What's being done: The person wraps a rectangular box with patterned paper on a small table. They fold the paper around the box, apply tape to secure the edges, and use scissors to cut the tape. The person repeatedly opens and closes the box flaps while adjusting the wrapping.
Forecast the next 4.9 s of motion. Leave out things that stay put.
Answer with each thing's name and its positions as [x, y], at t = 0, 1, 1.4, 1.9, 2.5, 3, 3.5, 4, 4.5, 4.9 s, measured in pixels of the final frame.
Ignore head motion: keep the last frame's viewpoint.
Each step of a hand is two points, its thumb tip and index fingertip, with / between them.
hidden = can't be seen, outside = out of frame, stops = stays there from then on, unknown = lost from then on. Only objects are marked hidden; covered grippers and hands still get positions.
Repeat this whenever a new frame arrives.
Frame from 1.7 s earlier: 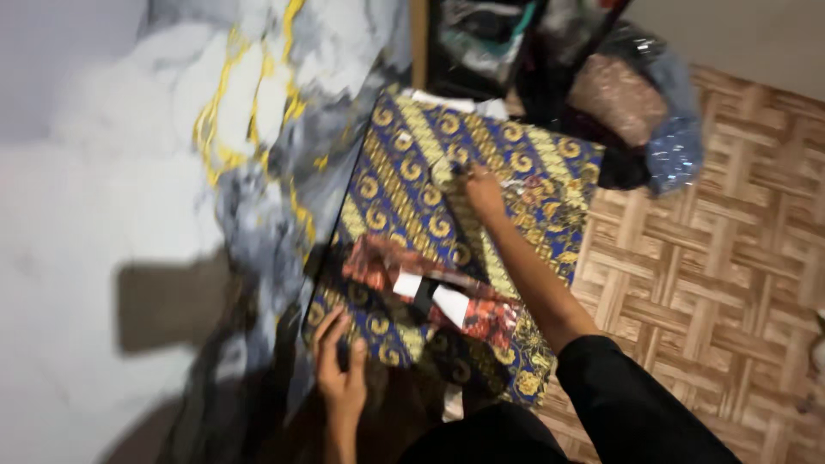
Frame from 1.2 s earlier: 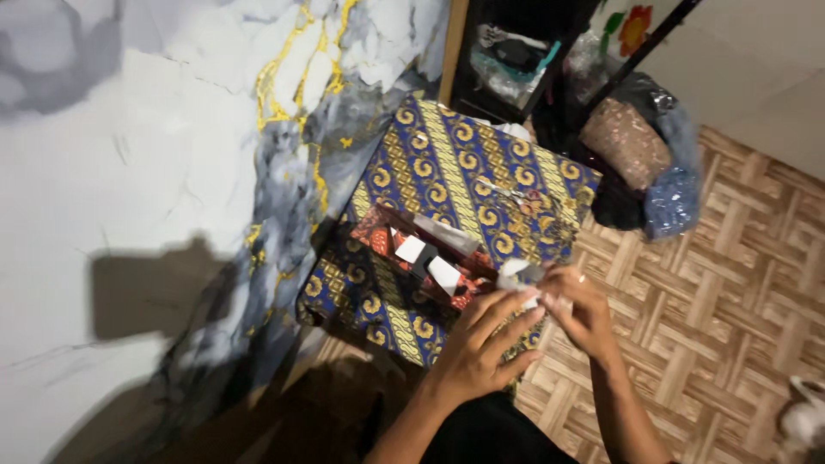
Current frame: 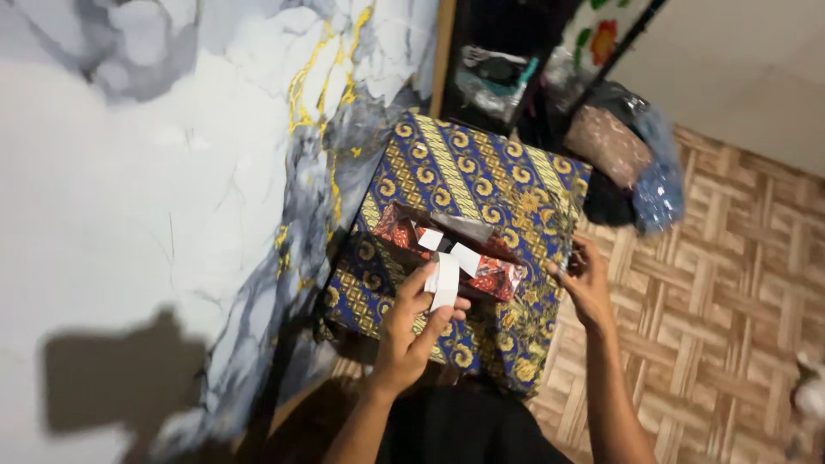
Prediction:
white tape roll: [442, 278] [417, 288] [430, 280] [435, 285] [431, 283] [430, 280] [376, 214] [363, 203] [335, 188] [361, 228]
metal scissors: [557, 238] [485, 356] [485, 339] [480, 343] [476, 342] [479, 343] [519, 340] [611, 323] [585, 309] [470, 298]
left hand: [447, 310]/[436, 271] [403, 326]/[409, 295] [417, 318]/[414, 308] [419, 323]/[418, 288] [423, 327]/[420, 290] [425, 323]/[422, 286] [392, 247]/[387, 219] [369, 224]/[363, 193] [335, 216]/[334, 202] [360, 257]/[362, 245]
right hand: [548, 266]/[564, 239] [493, 415]/[503, 351] [507, 391]/[499, 329] [504, 400]/[496, 333] [508, 387]/[492, 337] [511, 384]/[497, 343] [532, 376]/[538, 342] [584, 334]/[619, 322] [539, 322]/[586, 288] [480, 342]/[487, 299]

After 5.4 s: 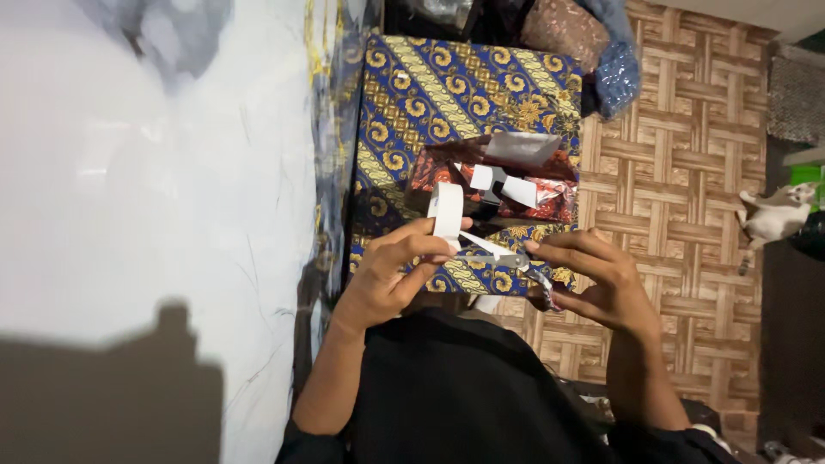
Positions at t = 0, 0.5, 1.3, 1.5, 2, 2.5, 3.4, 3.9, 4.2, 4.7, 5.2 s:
metal scissors: [513, 260] [514, 260] [509, 264] [512, 267] [513, 264] [514, 263] [509, 259] [533, 246] [562, 240] [488, 211] [496, 201]
left hand: [441, 263]/[449, 249] [445, 269]/[433, 216] [455, 267]/[463, 238] [455, 267]/[465, 238] [459, 267]/[469, 238] [461, 267]/[471, 239] [457, 263]/[463, 234] [441, 253]/[445, 227] [439, 256]/[438, 222] [447, 257]/[449, 224] [445, 246]/[447, 215]
right hand: [547, 295]/[534, 245] [552, 302]/[534, 250] [549, 298]/[523, 248] [547, 305]/[524, 250] [545, 300]/[527, 248] [552, 295]/[529, 250] [547, 286]/[525, 251] [567, 280]/[551, 241] [540, 266]/[560, 222] [462, 239]/[490, 202] [469, 231]/[496, 195]

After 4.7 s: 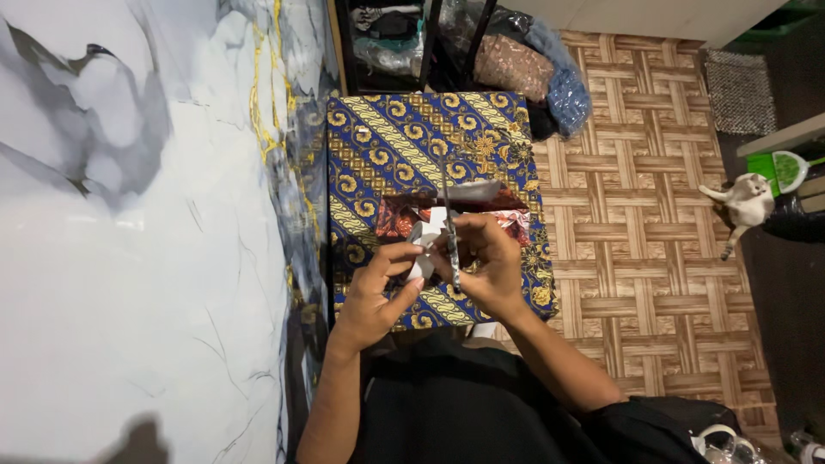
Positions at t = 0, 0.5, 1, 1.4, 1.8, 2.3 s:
white tape roll: [423, 250] [418, 246] [353, 164] [355, 176] [357, 184] [357, 184]
metal scissors: [451, 232] [457, 221] [602, 240] [575, 239] [503, 240] [531, 257]
left hand: [421, 281]/[417, 249] [417, 271]/[413, 241] [366, 174]/[366, 153] [351, 159]/[345, 152] [470, 264]/[465, 250] [493, 281]/[488, 274]
right hand: [432, 262]/[451, 223] [437, 253]/[456, 216] [564, 263]/[593, 239] [539, 262]/[563, 240] [476, 271]/[496, 241] [503, 292]/[524, 255]

